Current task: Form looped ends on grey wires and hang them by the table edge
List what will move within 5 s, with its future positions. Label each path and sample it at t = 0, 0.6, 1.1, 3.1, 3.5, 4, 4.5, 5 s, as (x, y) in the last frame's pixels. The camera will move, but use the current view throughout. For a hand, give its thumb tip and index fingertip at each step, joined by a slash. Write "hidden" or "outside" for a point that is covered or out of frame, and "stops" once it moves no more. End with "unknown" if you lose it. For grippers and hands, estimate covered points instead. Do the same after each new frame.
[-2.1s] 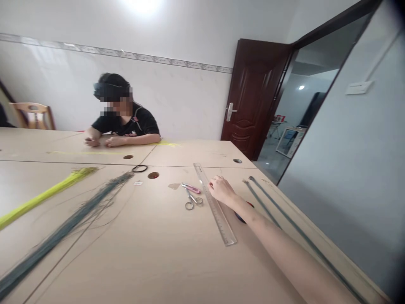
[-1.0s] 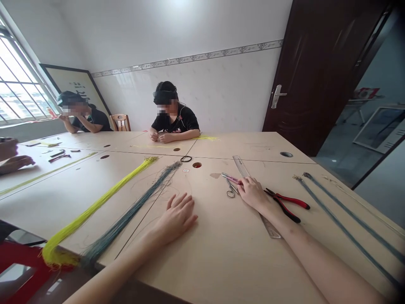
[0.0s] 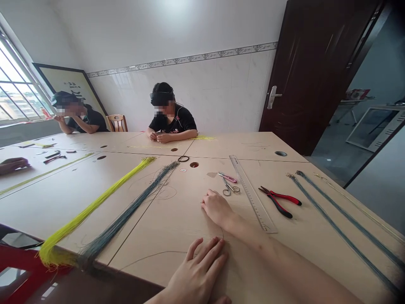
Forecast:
thin grey wire: (184, 252) (199, 234) (233, 171) hidden (280, 143) (278, 147) (273, 150) (270, 150)
left hand: outside/(229, 257) outside/(233, 277) (190, 235)/(195, 230) (262, 180)/(275, 171) (267, 170)/(297, 155) (281, 154)/(288, 166) (265, 161)/(272, 170) (266, 162)/(272, 172)
right hand: (201, 205)/(203, 203) (201, 196)/(203, 194) (253, 140)/(251, 143) unknown

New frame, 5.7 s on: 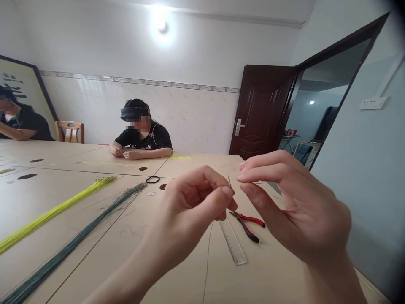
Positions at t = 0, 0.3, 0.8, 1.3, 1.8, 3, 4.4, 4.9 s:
thin grey wire: (230, 183) (232, 185) (234, 189) (233, 188) (233, 188) (233, 189) (221, 171) (219, 171)
clear plastic ruler: (229, 232) (229, 232) (229, 232) (229, 232) (229, 232) (229, 232) (229, 232) (236, 217)
left hand: (230, 188)/(228, 204) (232, 190)/(231, 204) (233, 193)/(232, 208) (233, 191)/(231, 207) (227, 195)/(232, 208) (235, 195)/(241, 207) (220, 175)/(230, 191) unknown
right hand: (245, 187)/(241, 186) (239, 190)/(232, 183) (238, 197)/(241, 205) (244, 189)/(238, 191) (241, 194)/(240, 205) (239, 192)/(240, 198) unknown

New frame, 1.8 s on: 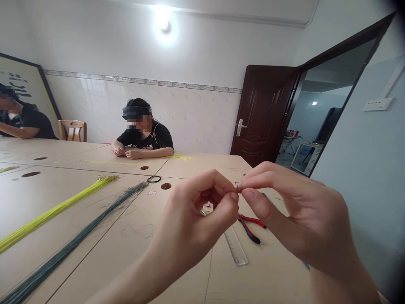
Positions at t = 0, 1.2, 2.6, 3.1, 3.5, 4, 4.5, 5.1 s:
thin grey wire: (237, 188) (237, 190) (225, 171) (223, 171) (221, 171) (219, 170) (193, 178) (239, 183)
clear plastic ruler: (232, 239) (232, 239) (232, 239) (237, 218) (236, 210) (330, 136) (317, 183) (355, 217)
left hand: (230, 196)/(236, 209) (239, 196)/(245, 208) (224, 175)/(234, 191) unknown

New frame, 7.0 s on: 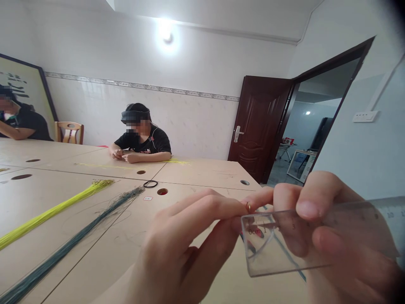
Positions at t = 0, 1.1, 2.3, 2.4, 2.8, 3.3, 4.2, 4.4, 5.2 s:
thin grey wire: (247, 207) (246, 209) (219, 197) (218, 196) (222, 194) (231, 193) (237, 204) (238, 206) (243, 212)
clear plastic ruler: hidden hidden (226, 193) (223, 203) (222, 225) (226, 237) stops
left hand: (236, 221)/(261, 215) (235, 220)/(263, 221) (209, 199)/(225, 211) (209, 196)/(223, 208) (211, 198)/(224, 213) (221, 202)/(233, 213) (227, 202)/(238, 225) (219, 206)/(234, 221) (225, 210)/(240, 228)

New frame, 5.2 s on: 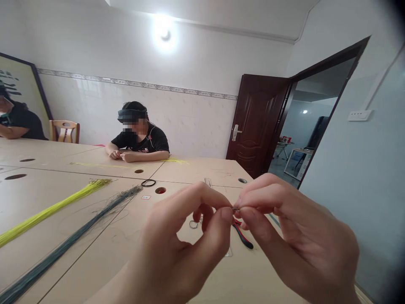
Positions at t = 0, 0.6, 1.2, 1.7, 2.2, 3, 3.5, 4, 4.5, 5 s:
thin grey wire: (235, 208) (243, 212) (244, 216) (241, 218) (242, 219) (244, 220) stops
left hand: (219, 206)/(232, 223) (222, 214)/(240, 227) (226, 215)/(247, 231) (220, 213)/(236, 230) (222, 217)/(242, 232) (221, 220)/(241, 237) (218, 216)/(240, 229) (220, 221)/(237, 234) (219, 218)/(238, 231) (221, 217)/(234, 231)
right hand: (240, 214)/(239, 222) (250, 201)/(244, 220) (249, 209)/(249, 235) (249, 216)/(243, 221) (247, 218)/(246, 226) (247, 217)/(245, 224) (245, 219)/(245, 226) (246, 219)/(246, 228) (246, 220)/(246, 229) (247, 225)/(249, 229)

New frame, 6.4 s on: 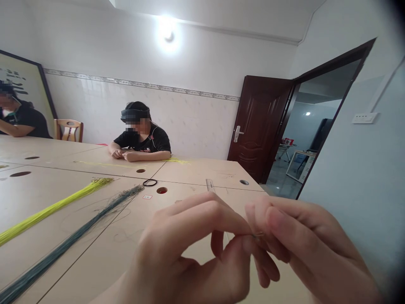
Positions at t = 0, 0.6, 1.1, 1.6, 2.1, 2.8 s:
thin grey wire: (256, 236) (252, 229) (253, 235) (252, 235) (251, 235) (251, 220)
left hand: (227, 234)/(267, 255) (224, 231)/(254, 252) (233, 232)/(261, 252) (272, 235)/(260, 233) (229, 233)/(256, 253) (220, 225)/(248, 244)
right hand: (263, 208)/(274, 265) (254, 220)/(255, 234) (258, 225)/(261, 244) (254, 226)/(258, 240) (256, 227)/(259, 243) (258, 210)/(256, 222)

